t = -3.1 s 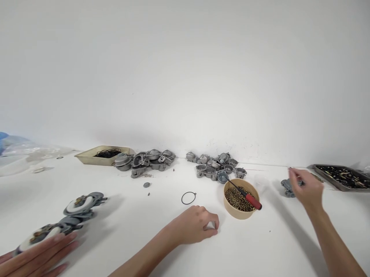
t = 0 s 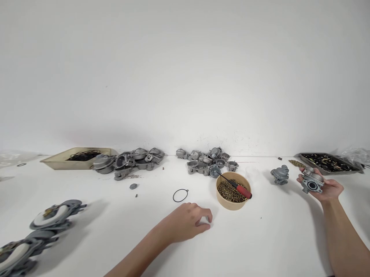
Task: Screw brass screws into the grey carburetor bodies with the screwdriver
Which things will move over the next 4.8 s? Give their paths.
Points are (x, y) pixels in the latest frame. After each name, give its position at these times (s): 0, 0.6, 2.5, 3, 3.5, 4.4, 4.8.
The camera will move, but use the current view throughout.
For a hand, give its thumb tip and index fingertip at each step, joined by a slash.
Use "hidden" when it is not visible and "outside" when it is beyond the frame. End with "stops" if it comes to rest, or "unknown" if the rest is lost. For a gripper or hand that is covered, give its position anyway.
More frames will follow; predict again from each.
assembled grey carburetor: (312, 182) (306, 175) (297, 177) stops
grey carburetor body with white float: (14, 258) (14, 258) (14, 258) (67, 235) (107, 218) (202, 207) (200, 209)
left hand: (205, 223)/(208, 227) (205, 223)/(207, 228) (198, 209)/(201, 207) unknown
right hand: (321, 174)/(311, 173) (303, 167)/(310, 163) (236, 192)/(230, 191) (238, 192)/(231, 192) (237, 192)/(230, 193) (237, 189)/(232, 184) (239, 188)/(234, 185)

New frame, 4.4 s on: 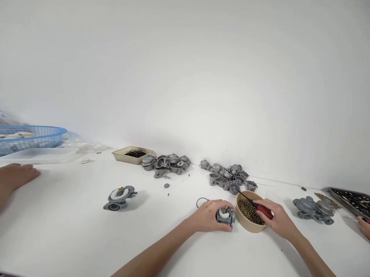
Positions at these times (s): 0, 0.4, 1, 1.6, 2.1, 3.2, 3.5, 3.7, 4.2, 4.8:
red-handled screwdriver: (259, 207) (259, 207) (259, 207) (259, 207) (259, 207) (259, 207) (259, 207) (259, 207) (259, 207) (261, 199)
grey carburetor body with white float: (225, 216) (224, 218) (224, 218) (224, 218) (224, 218) (226, 223) (231, 228) stops
grey carburetor bowl cover: hidden hidden (213, 178) (225, 200) (236, 209) (238, 211) (236, 215) (236, 217) (233, 220) (233, 221)
left hand: (233, 232)/(234, 209) (221, 195)/(223, 195) (216, 180)/(214, 176) (225, 190)/(224, 197) (231, 199)/(229, 206) (227, 238)/(230, 212) (235, 243)/(233, 216) (233, 243)/(234, 205) (231, 244)/(236, 210) (231, 241)/(236, 208)
right hand: (257, 209)/(251, 203) (260, 208)/(253, 204) (260, 207)/(254, 200) (248, 214)/(243, 200) (241, 213)/(239, 198) (238, 218)/(238, 201) (238, 221)/(236, 203) (236, 224)/(235, 205) (240, 222)/(237, 209) (259, 202)/(256, 201)

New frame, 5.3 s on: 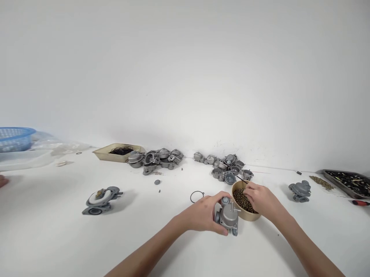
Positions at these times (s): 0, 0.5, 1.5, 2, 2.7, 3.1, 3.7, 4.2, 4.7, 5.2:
red-handled screwdriver: (245, 182) (245, 182) (245, 182) (245, 182) (245, 182) (245, 182) (245, 182) (246, 195) (249, 196) (266, 164)
small brass screw: hidden hidden hidden hidden (245, 204) (234, 223) (230, 222) hidden hidden hidden
left hand: (226, 237)/(232, 201) (226, 238)/(231, 202) (231, 230)/(234, 193) (230, 232)/(235, 193) (230, 236)/(231, 201) (239, 237)/(234, 201) (237, 235)/(235, 201) (224, 231)/(234, 193) (234, 239)/(242, 199) (236, 237)/(241, 201)

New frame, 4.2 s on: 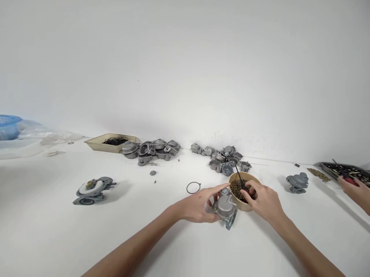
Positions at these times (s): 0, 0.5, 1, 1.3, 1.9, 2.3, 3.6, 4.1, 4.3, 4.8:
red-handled screwdriver: (243, 186) (247, 188) (265, 156) (255, 169) (240, 173) (238, 173) (242, 180) stops
left hand: (219, 221)/(230, 185) (229, 229)/(238, 191) (231, 227)/(237, 193) (229, 230)/(235, 194) (229, 228)/(235, 194) stops
right hand: (244, 188)/(246, 188) (249, 190)/(248, 189) (271, 160)/(270, 155) (264, 161)/(261, 146) (240, 172)/(233, 166) (238, 171)/(231, 168) (243, 180)/(227, 171) (243, 183)/(227, 175) (241, 183)/(227, 170) (243, 186)/(229, 176)

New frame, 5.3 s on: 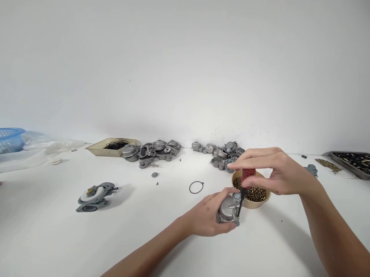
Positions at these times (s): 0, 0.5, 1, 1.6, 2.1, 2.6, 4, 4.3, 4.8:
red-handled screwdriver: (246, 185) (246, 190) (246, 187) (246, 187) (248, 187) (248, 190) (246, 165) (247, 165) (236, 178)
grey carburetor body with white float: (229, 215) (229, 216) (229, 216) (229, 215) (229, 216) (228, 216) (222, 202) (223, 206) (229, 208)
grey carburetor bowl cover: (228, 209) (229, 209) (228, 209) (229, 209) (229, 209) (229, 209) (222, 196) (223, 198) (231, 201)
left hand: (236, 226)/(239, 194) (236, 227)/(239, 194) (236, 226)/(239, 194) (236, 227)/(238, 195) (235, 228)/(238, 195) (233, 229)/(237, 194) (230, 212)/(229, 183) (223, 218)/(228, 189) (232, 223)/(230, 189)
right hand: (244, 186)/(228, 174) (250, 181)/(228, 177) (244, 188)/(230, 178) (248, 188)/(228, 171) (247, 187)/(235, 179) (243, 202)/(235, 188) (243, 159)/(239, 153) (246, 157)/(243, 150) (232, 173)/(224, 164)

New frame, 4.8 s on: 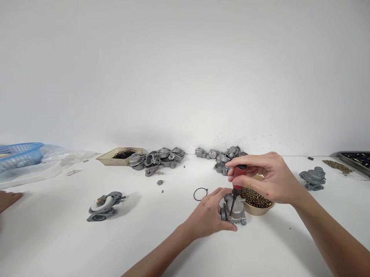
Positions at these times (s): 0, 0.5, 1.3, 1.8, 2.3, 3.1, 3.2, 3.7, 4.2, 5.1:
red-handled screwdriver: (238, 185) (236, 185) (231, 184) (232, 192) (230, 190) (236, 185) (232, 186) (232, 187) (235, 186) (235, 184)
right hand: (233, 179)/(225, 171) (230, 181)/(223, 172) (227, 187)/(214, 180) (233, 189)/(215, 181) (228, 191)/(213, 182) (227, 189)/(223, 176) (230, 186)/(220, 173) (228, 187)/(218, 179) (233, 183)/(218, 169) (234, 184)/(216, 164)

